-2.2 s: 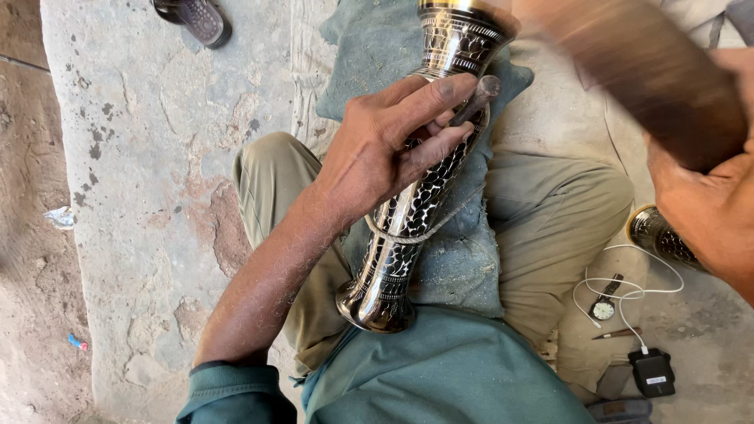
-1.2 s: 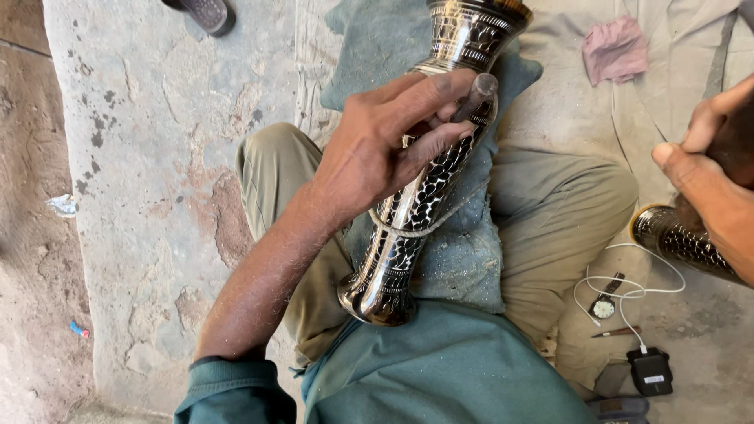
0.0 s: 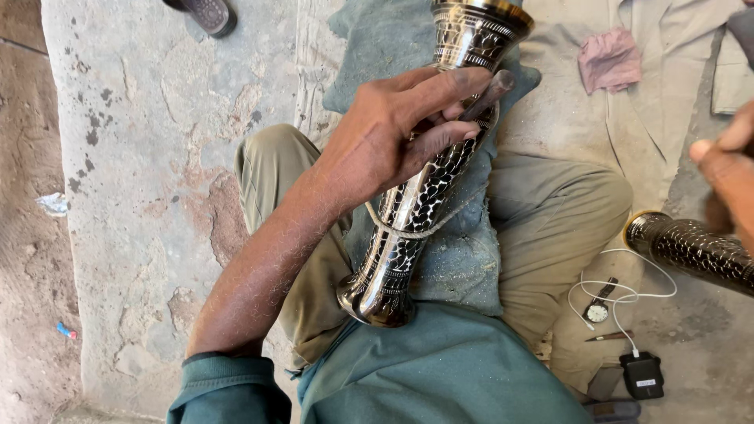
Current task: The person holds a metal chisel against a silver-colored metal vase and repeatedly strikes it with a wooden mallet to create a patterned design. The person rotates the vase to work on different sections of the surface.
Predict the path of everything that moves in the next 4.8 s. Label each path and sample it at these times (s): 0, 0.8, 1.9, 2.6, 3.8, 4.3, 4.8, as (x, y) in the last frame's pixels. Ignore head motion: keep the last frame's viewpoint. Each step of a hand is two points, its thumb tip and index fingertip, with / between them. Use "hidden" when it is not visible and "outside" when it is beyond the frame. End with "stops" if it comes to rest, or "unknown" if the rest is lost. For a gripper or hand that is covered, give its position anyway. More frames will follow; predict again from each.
dark metal chisel: (484, 99) (484, 101) (361, 291) (398, 141) (484, 100) (488, 107) (493, 104)
flat wooden mallet stick: (723, 210) hidden (505, 311) (514, 316) outside (630, 153) (725, 132)
left hand: (474, 133)/(486, 75) (472, 133)/(479, 77) (399, 293)/(386, 281) (409, 171)/(401, 129) (469, 133)/(487, 75) (470, 136)/(494, 79) (473, 137)/(495, 80)
right hand: (671, 152)/(689, 132) (668, 172)/(695, 152) (390, 292)/(396, 229) (463, 237)/(455, 201) (674, 222)/(700, 196) (641, 225)/(671, 202) (639, 231)/(649, 221)

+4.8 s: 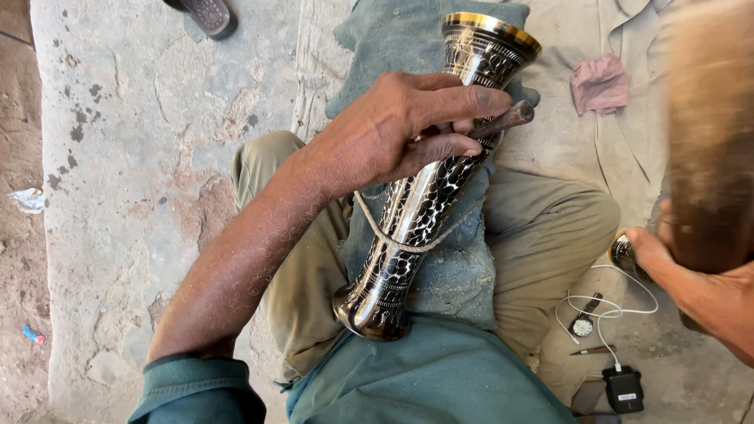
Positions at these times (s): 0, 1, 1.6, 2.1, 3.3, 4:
dark metal chisel: (500, 122) (499, 124) (413, 79) (528, 115) (538, 119) (536, 119)
flat wooden mallet stick: (710, 159) (717, 188) (604, 213) (667, 236) (665, 161) (698, 149)
left hand: (479, 153)/(503, 100) (481, 150)/(501, 99) (434, 122)/(428, 60) (502, 140)/(531, 95) (513, 144)/(554, 99) (513, 143)/(552, 94)
right hand: (628, 250)/(637, 240) (636, 248)/(647, 260) (573, 259)/(590, 231) (575, 270)/(605, 247) (623, 222)/(649, 203) (635, 224)/(663, 205)

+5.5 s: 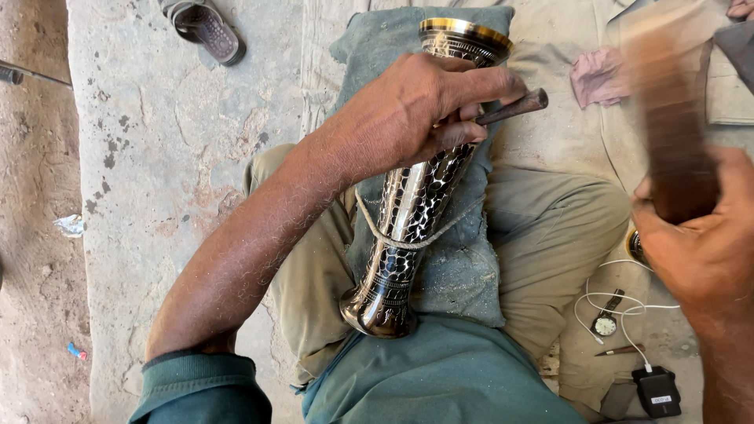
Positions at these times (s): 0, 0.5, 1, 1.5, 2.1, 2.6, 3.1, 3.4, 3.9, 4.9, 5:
dark metal chisel: (512, 110) (511, 105) (509, 106) (509, 112) (485, 124) (450, 121) (489, 105) (510, 110) stops
flat wooden mallet stick: (672, 124) (708, 135) (660, 124) (713, 172) (612, 162) (551, 261) (695, 218) (654, 173) (673, 164) (709, 160) (637, 169)
left hand: (485, 139)/(514, 87) (487, 136)/(513, 84) (487, 139)/(509, 84) (482, 140)/(512, 88) (467, 143)/(485, 99) (454, 156)/(451, 114) (489, 132)/(498, 88) (494, 136)/(518, 90) (488, 136)/(514, 90) stops
right hand: (639, 198)/(659, 190) (642, 196)/(660, 181) (648, 197)/(666, 192) (661, 196)/(675, 199) (584, 228)/(618, 201) (532, 283)/(549, 252) (586, 259)/(613, 235) (604, 238)/(653, 174) (607, 227)/(634, 177) (607, 220)/(633, 169) (608, 222)/(632, 168)

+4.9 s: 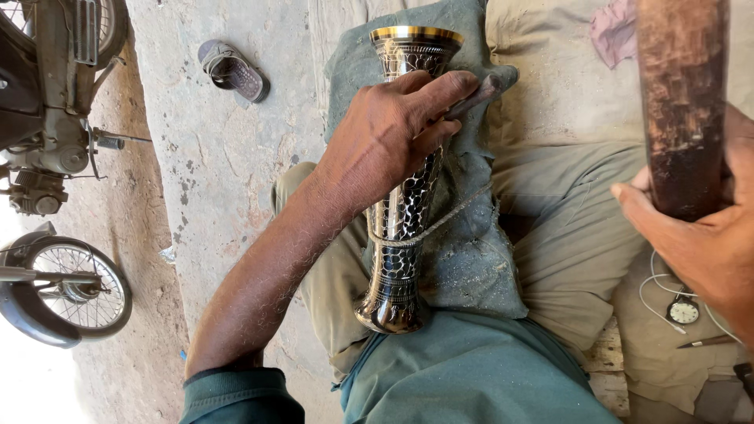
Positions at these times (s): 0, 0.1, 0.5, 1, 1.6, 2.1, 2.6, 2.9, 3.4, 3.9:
dark metal chisel: (470, 101) (473, 99) (470, 97) (468, 94) (462, 96) (454, 95) (457, 103) (438, 158) (364, 295) (366, 265)
flat wooden mallet stick: (683, 112) (605, 135) (611, 128) (702, 105) (711, 110) (709, 104) (625, 111) (622, 155) (522, 243) (522, 243)
left hand: (456, 126)/(473, 78) (456, 126)/(474, 76) (456, 125)/(473, 74) (456, 123)/(469, 73) (453, 126)/(462, 74) (447, 126)/(451, 76) (447, 131)/(454, 84) (421, 156)/(432, 141) (398, 297)/(383, 283) (391, 274)/(380, 263)
right hand: (617, 193)/(635, 132) (619, 194)/(634, 131) (619, 185)/(640, 126) (620, 183)/(635, 122) (639, 174)/(650, 175) (627, 163)/(648, 123) (625, 180)/(646, 137) (576, 221)/(607, 184) (470, 293)/(468, 242) (415, 291)/(429, 230)

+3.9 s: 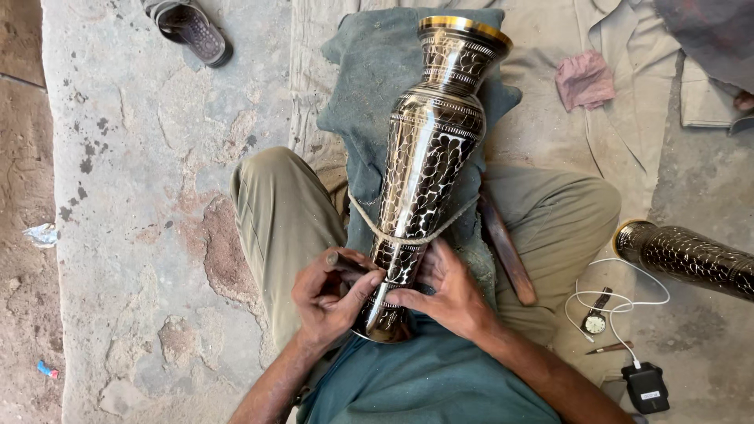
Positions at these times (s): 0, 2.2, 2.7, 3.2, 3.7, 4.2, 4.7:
dark metal chisel: (350, 265) hidden hidden hidden (362, 226) (368, 118) (454, 95)
flat wooden mallet stick: (507, 247) hidden hidden hidden (482, 189) (483, 175) (647, 185)
left hand: (377, 277)/(366, 264) outside outside outside/(355, 423) (353, 234)/(360, 215) (393, 157)/(386, 130) (454, 136)/(455, 83)

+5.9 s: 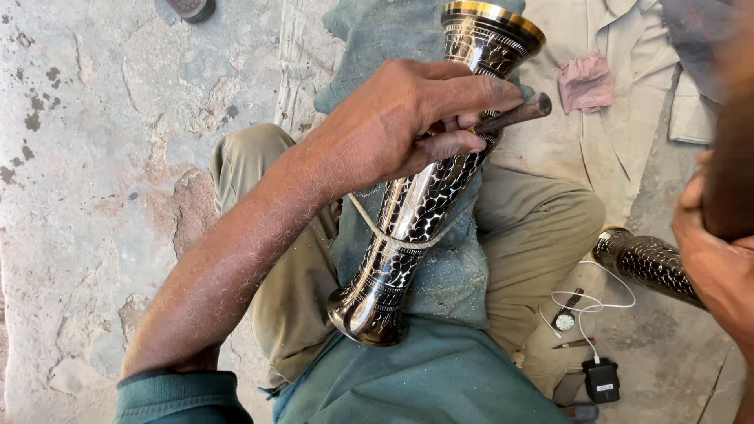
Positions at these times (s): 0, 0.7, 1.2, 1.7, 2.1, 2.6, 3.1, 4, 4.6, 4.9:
dark metal chisel: (512, 117) (514, 116) (518, 115) (507, 110) (506, 108) (505, 109) (497, 112) (514, 110) (519, 108) (521, 109)
flat wooden mallet stick: (733, 159) (703, 128) (729, 198) (719, 230) (687, 134) (676, 130) (743, 118) (630, 151) (732, 237) (739, 214)
left hand: (482, 146)/(512, 91) (479, 145)/(519, 90) (488, 145)/(520, 88) (481, 144)/(502, 85) (481, 146)/(507, 81) (478, 145)/(504, 84) (474, 145)/(495, 89) (488, 140)/(516, 82) stops
right hand: (689, 204)/(695, 182) (694, 191)/(715, 173) (665, 182)/(682, 206) (694, 156)/(694, 177) (736, 189)/(685, 182) (736, 189)/(728, 171) (720, 181)/(704, 195) (627, 218)/(641, 206) (640, 240)/(661, 235) (637, 228)/(661, 230)

